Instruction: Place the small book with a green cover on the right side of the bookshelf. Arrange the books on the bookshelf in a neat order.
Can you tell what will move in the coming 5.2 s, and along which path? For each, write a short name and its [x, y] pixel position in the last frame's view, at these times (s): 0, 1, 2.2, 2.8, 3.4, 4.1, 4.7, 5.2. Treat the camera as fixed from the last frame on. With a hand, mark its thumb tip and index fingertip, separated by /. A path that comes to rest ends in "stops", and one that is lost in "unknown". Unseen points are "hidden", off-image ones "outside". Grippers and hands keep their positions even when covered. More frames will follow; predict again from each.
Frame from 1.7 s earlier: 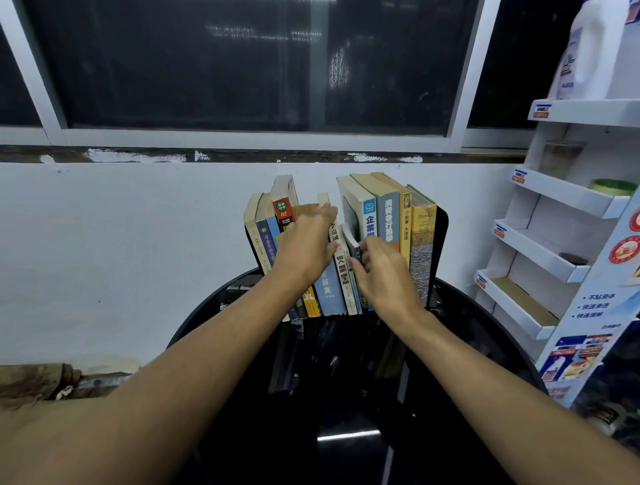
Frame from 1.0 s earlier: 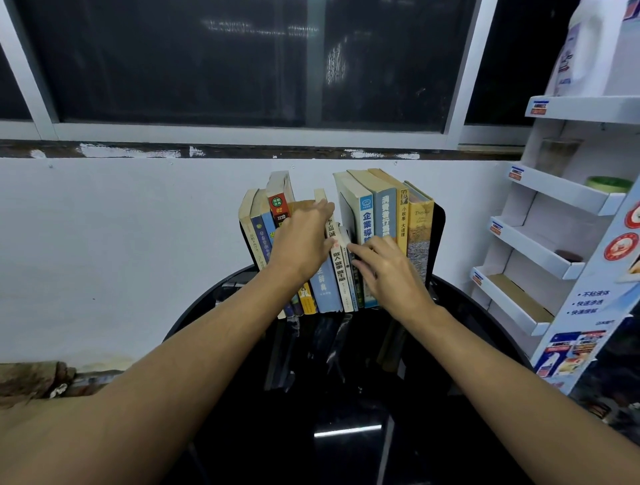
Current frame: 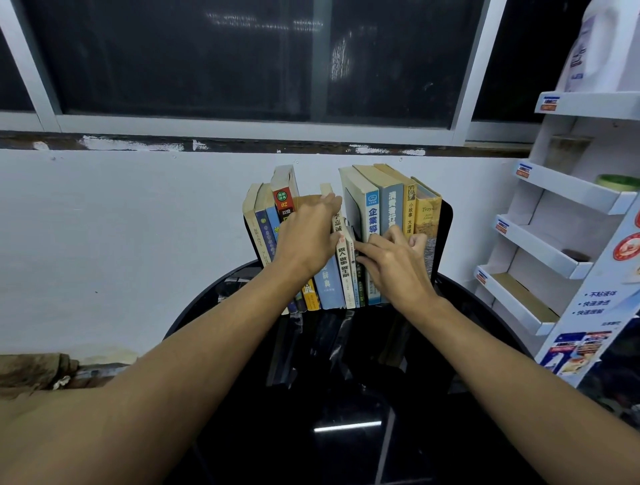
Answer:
left hand: [339, 232]/[336, 207] [313, 292]/[264, 243] [335, 282]/[290, 243] [331, 284]/[288, 242] [322, 292]/[287, 242] [336, 287]/[292, 239] [347, 280]/[313, 233] [347, 277]/[312, 233]
right hand: [356, 257]/[354, 245] [290, 220]/[273, 188] [279, 228]/[263, 202] [277, 227]/[261, 200] [295, 237]/[262, 198] [297, 230]/[268, 188] [338, 237]/[326, 206] [337, 233]/[327, 207]

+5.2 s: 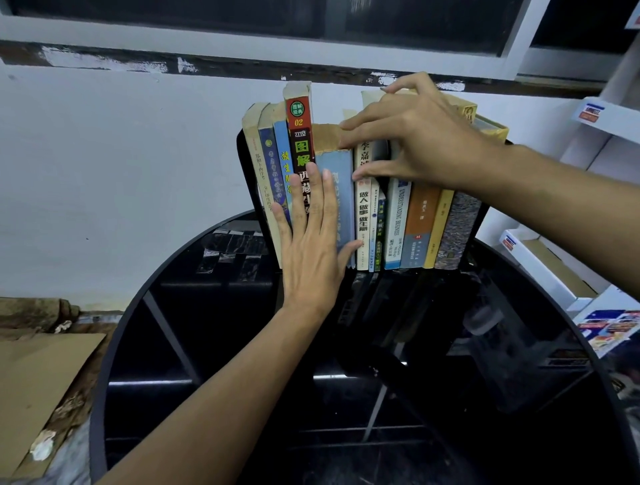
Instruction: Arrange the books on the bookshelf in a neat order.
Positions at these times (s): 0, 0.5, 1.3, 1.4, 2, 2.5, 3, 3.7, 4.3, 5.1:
left hand: [361, 235]/[320, 174] [359, 232]/[320, 172] [381, 248]/[325, 174] [380, 248]/[325, 173] [379, 245]/[325, 171] [380, 245]/[326, 172] [392, 242]/[342, 168] [403, 232]/[355, 158] [401, 231]/[355, 159] [419, 236]/[375, 163]
right hand: [354, 173]/[342, 137] [355, 175]/[342, 134] [383, 210]/[389, 200] [379, 208]/[384, 196] [374, 200]/[384, 200] [375, 198]/[388, 200] [399, 173]/[403, 157] [411, 147]/[406, 103] [408, 144]/[404, 99] [427, 160]/[413, 99]

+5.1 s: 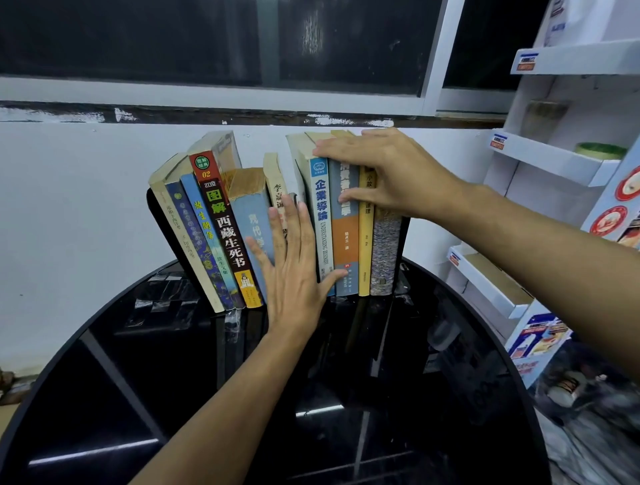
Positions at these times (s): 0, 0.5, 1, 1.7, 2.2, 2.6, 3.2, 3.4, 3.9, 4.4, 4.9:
left hand: [348, 267]/[295, 204] [347, 266]/[295, 204] [378, 269]/[332, 202] [372, 268]/[334, 205] [370, 267]/[334, 205] [387, 276]/[346, 208] [386, 281]/[348, 212] [385, 280]/[348, 211] [382, 277]/[348, 210] [379, 275]/[346, 210] [375, 278]/[347, 212]
right hand: [340, 198]/[319, 146] [341, 200]/[320, 145] [363, 206]/[342, 140] [363, 204]/[343, 143] [363, 203]/[343, 142] [386, 228]/[374, 146] [387, 229]/[374, 160] [386, 229]/[373, 160] [384, 226]/[373, 158] stops

